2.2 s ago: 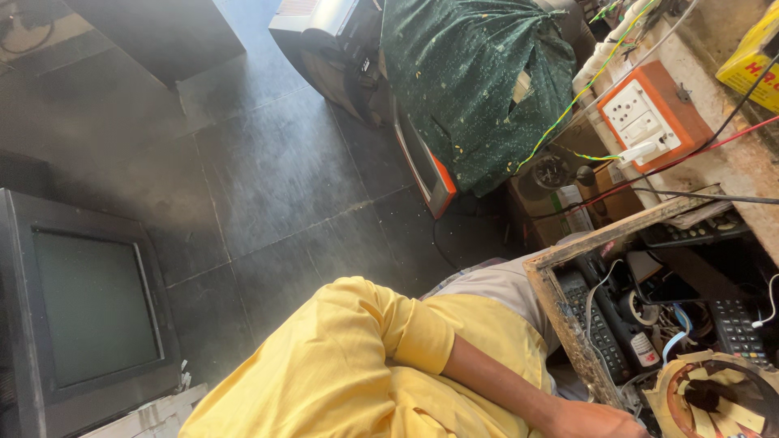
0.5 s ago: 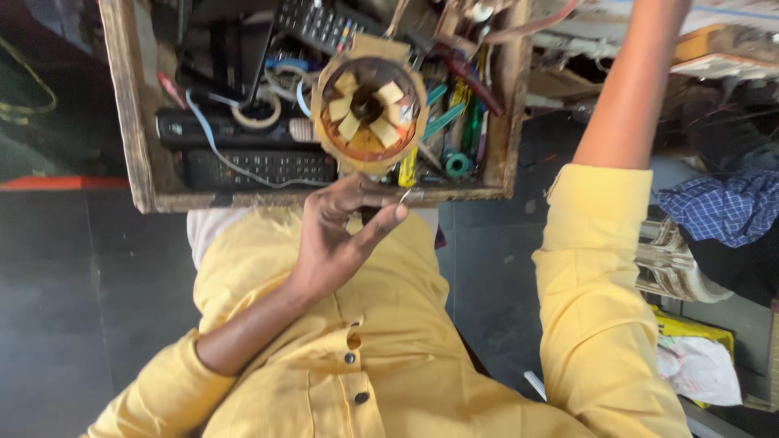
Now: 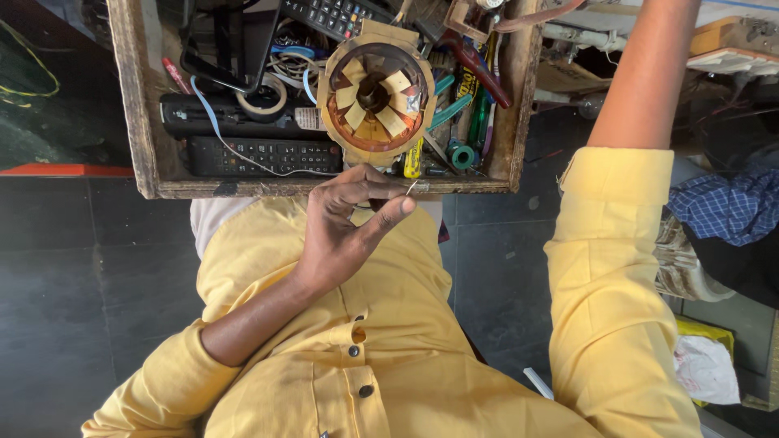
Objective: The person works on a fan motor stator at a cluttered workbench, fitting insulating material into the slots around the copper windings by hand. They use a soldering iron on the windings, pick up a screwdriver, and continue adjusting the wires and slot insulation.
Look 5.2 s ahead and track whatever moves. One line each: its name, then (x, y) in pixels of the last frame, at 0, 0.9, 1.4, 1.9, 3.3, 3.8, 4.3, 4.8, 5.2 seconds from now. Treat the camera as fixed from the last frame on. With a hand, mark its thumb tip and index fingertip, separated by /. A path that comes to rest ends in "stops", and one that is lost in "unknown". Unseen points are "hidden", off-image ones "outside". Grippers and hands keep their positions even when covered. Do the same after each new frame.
thin solder wire: (409, 190) (409, 205) (405, 197) (401, 198) (389, 188) (383, 168) (390, 169) (390, 169) (405, 176)
small round yellow flux tin: hidden (443, 205) (415, 212) (407, 217) outside outside stops
soldering iron with dark handle: hidden hidden hidden hidden outside outside outside outside (557, 162)
left hand: (409, 204)/(409, 195) (405, 216)/(399, 220) (399, 208)/(394, 215) (395, 204)/(391, 211) (385, 201)/(379, 204) (377, 183)/(372, 185) (385, 185)/(379, 185) (386, 183)/(380, 184) (401, 189)/(393, 193)

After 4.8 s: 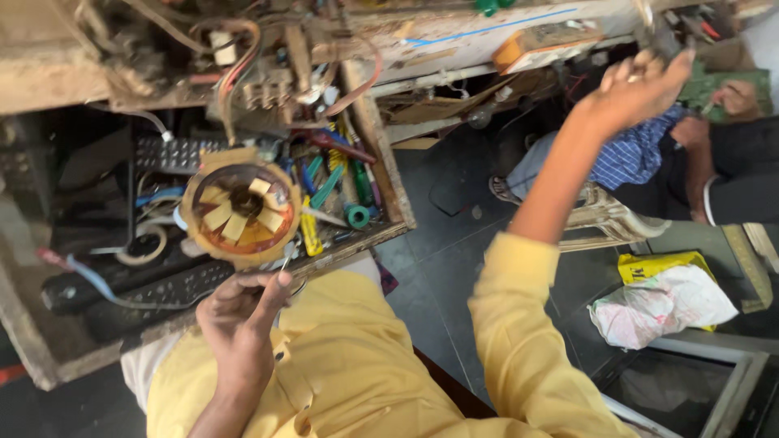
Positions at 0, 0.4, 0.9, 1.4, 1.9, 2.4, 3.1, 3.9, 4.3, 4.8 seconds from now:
thin solder wire: (285, 265) (295, 268) (285, 266) (286, 264) (285, 265) (284, 261) (280, 267) (272, 263) (267, 264) (292, 283)
small round yellow flux tin: outside outside outside outside outside outside outside outside (394, 61) (303, 281)
soldering iron with dark handle: (655, 30) (409, 207) (360, 232) (353, 231) (352, 230) (365, 214) outside outside (444, 68) (336, 240)
left hand: (284, 279)/(282, 281) (295, 281)/(294, 285) (285, 279)/(290, 286) (287, 277)/(291, 284) (285, 279)/(290, 285) (284, 275)/(289, 283) (281, 281)/(279, 278) (272, 279)/(273, 276) (267, 279)/(271, 280) (288, 296)/(288, 299)
right hand: (689, 62)/(668, 53) (474, 183)/(453, 182) (421, 201)/(404, 200) (415, 201)/(400, 199) (415, 200)/(400, 200) (428, 188)/(410, 186) (438, 33)/outside outside (400, 100)/(442, 42) (315, 294)/(352, 259)

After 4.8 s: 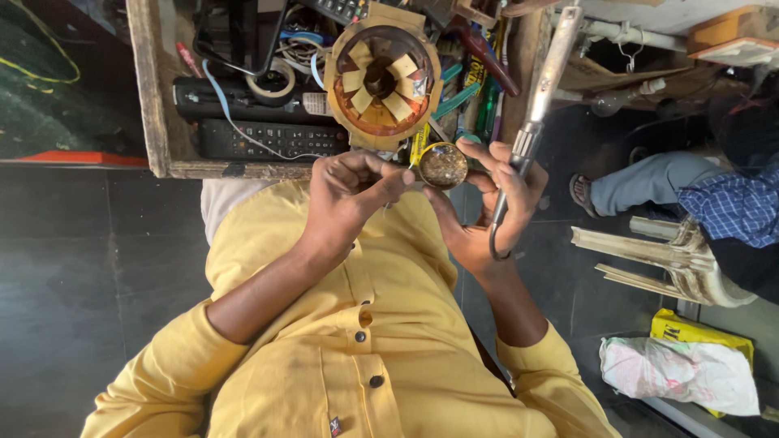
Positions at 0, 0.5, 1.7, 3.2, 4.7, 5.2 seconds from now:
thin solder wire: (411, 169) (414, 164) (407, 169) (408, 158) hidden (453, 78)
small round yellow flux tin: (442, 165) (420, 170) (414, 175) (430, 161) hidden hidden
soldering iron with dark handle: (531, 128) (500, 128) (481, 141) (497, 126) hidden (621, 150)
left hand: (404, 179)/(400, 183) (407, 173)/(401, 181) (402, 172)/(392, 178) (398, 170)/(394, 175) (418, 109)/(417, 101) (440, 77)/(444, 64)
right hand: (426, 188)/(504, 163) (408, 194)/(479, 166) (409, 192)/(453, 184) (425, 181)/(470, 170) unknown

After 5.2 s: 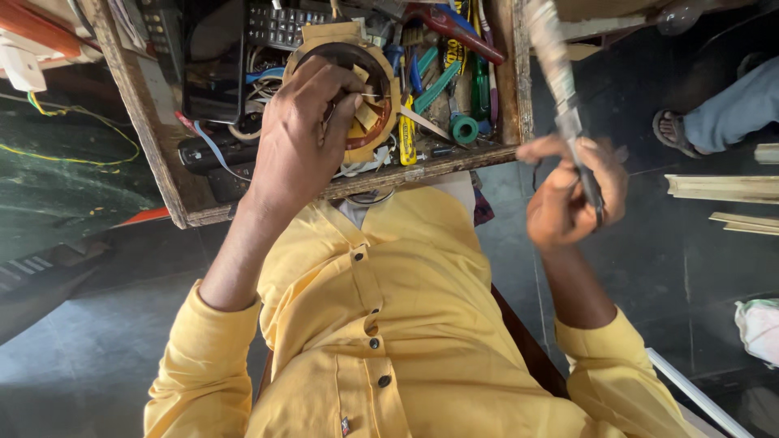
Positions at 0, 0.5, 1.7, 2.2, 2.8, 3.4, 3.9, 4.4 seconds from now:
thin solder wire: (366, 96) (374, 106) (365, 104) (365, 107) stops
soldering iron with dark handle: (568, 119) (523, 120) (484, 106) (481, 108) stops
right hand: (567, 167)/(594, 133) (587, 143)/(577, 111) (550, 108)/(534, 88) (546, 110)/(531, 90) (548, 113)/(532, 92) stops

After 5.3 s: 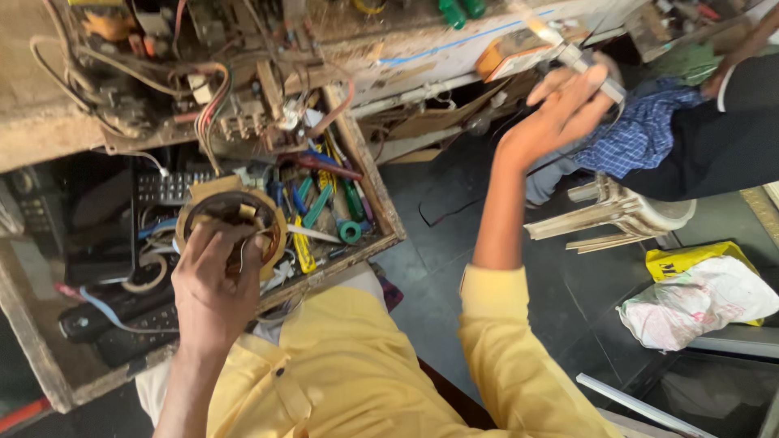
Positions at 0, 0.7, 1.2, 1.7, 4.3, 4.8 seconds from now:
left hand: (255, 239)/(249, 229) (231, 251)/(230, 245) (245, 251)/(242, 239) (265, 246)/(264, 242) (269, 217)/(262, 210) (279, 217)/(267, 211)

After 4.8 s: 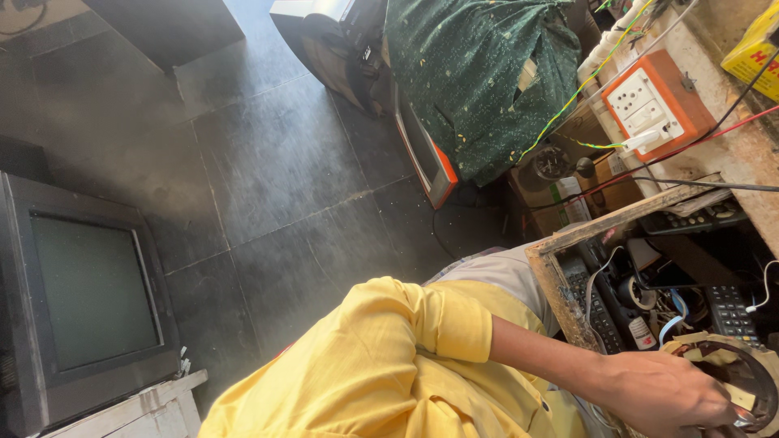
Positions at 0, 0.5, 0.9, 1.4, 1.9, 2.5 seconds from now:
left hand: outside/(702, 419) (703, 431)/(711, 417) (641, 435)/(644, 419) outside outside outside

